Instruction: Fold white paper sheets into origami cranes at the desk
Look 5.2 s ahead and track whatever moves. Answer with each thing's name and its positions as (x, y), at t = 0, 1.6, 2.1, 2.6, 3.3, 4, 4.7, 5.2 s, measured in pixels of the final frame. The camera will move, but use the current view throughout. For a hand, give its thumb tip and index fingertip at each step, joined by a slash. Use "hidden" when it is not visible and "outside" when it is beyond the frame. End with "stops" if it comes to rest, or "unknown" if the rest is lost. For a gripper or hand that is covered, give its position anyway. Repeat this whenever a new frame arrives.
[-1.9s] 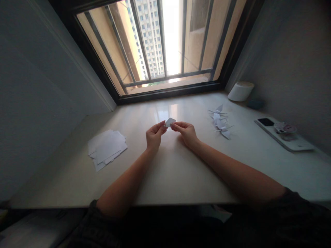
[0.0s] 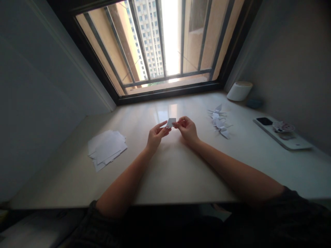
partly folded white origami paper: (171, 123) (170, 126) (172, 126) (171, 128) (166, 125) (168, 124) (168, 125) (165, 125)
left hand: (169, 127)/(168, 122) (172, 130)/(172, 133) (173, 130)/(171, 137) (165, 126)/(166, 130) (163, 125)/(163, 126) (166, 125)/(165, 127) (166, 126)/(164, 126) (162, 124)/(162, 123)
right hand: (173, 123)/(178, 124) (170, 127)/(170, 124) (172, 124)/(175, 131) (169, 127)/(171, 130) (169, 128)/(169, 124) (174, 122)/(173, 122) (172, 124)/(172, 125) (168, 131)/(167, 127)

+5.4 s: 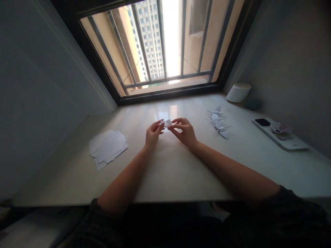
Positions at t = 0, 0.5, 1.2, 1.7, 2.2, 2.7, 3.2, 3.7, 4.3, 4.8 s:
left hand: (163, 124)/(163, 120) (168, 128)/(164, 118) (167, 127)/(166, 123) (166, 127)/(166, 121) (166, 125)/(168, 125) (166, 126)/(165, 120) (168, 129)/(166, 123) (169, 130)/(167, 124) (174, 133)/(170, 121) (168, 129)/(164, 118)
right hand: (170, 129)/(168, 128) (169, 129)/(170, 130) (170, 127)/(170, 128) (171, 127)/(169, 130) (173, 124)/(173, 125) (169, 131)/(168, 129) (171, 129)/(172, 128) (172, 129)/(171, 127) (173, 129)/(167, 124) (174, 128)/(170, 121)

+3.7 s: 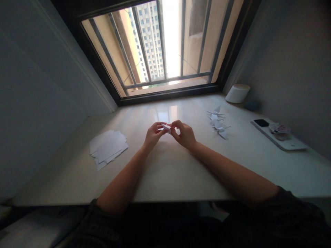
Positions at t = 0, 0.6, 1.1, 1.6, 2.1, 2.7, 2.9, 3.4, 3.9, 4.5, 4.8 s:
right hand: (172, 130)/(171, 128) (172, 129)/(167, 124) (173, 129)/(169, 122) (166, 134)/(167, 121) (169, 130)/(168, 123) (168, 131)/(166, 124) stops

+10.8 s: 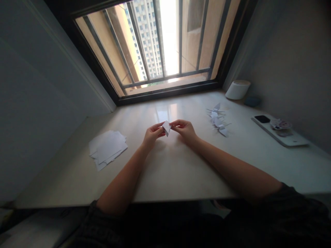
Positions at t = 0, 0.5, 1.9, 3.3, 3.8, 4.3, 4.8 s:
left hand: (165, 127)/(165, 123) (166, 129)/(166, 124) (165, 128)/(166, 124) (168, 128)/(169, 130) (167, 127)/(167, 129) (162, 124)/(163, 125) (165, 125)/(165, 125)
right hand: (170, 126)/(169, 124) (170, 127)/(169, 123) (168, 129)/(165, 125) (169, 127)/(169, 126) (169, 128)/(165, 125) (168, 127)/(167, 131) (168, 128)/(169, 132)

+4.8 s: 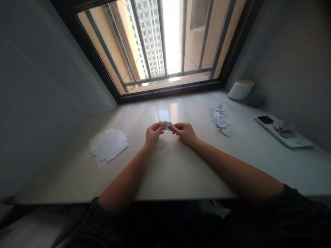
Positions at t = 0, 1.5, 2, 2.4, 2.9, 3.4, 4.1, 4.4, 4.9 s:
left hand: (166, 124)/(167, 124) (157, 120)/(161, 122) (153, 118)/(161, 120) (169, 125)/(168, 126) (164, 122)/(166, 122) (162, 121)/(164, 122) (159, 120)/(161, 120) (158, 120)/(161, 122) (152, 116)/(157, 117)

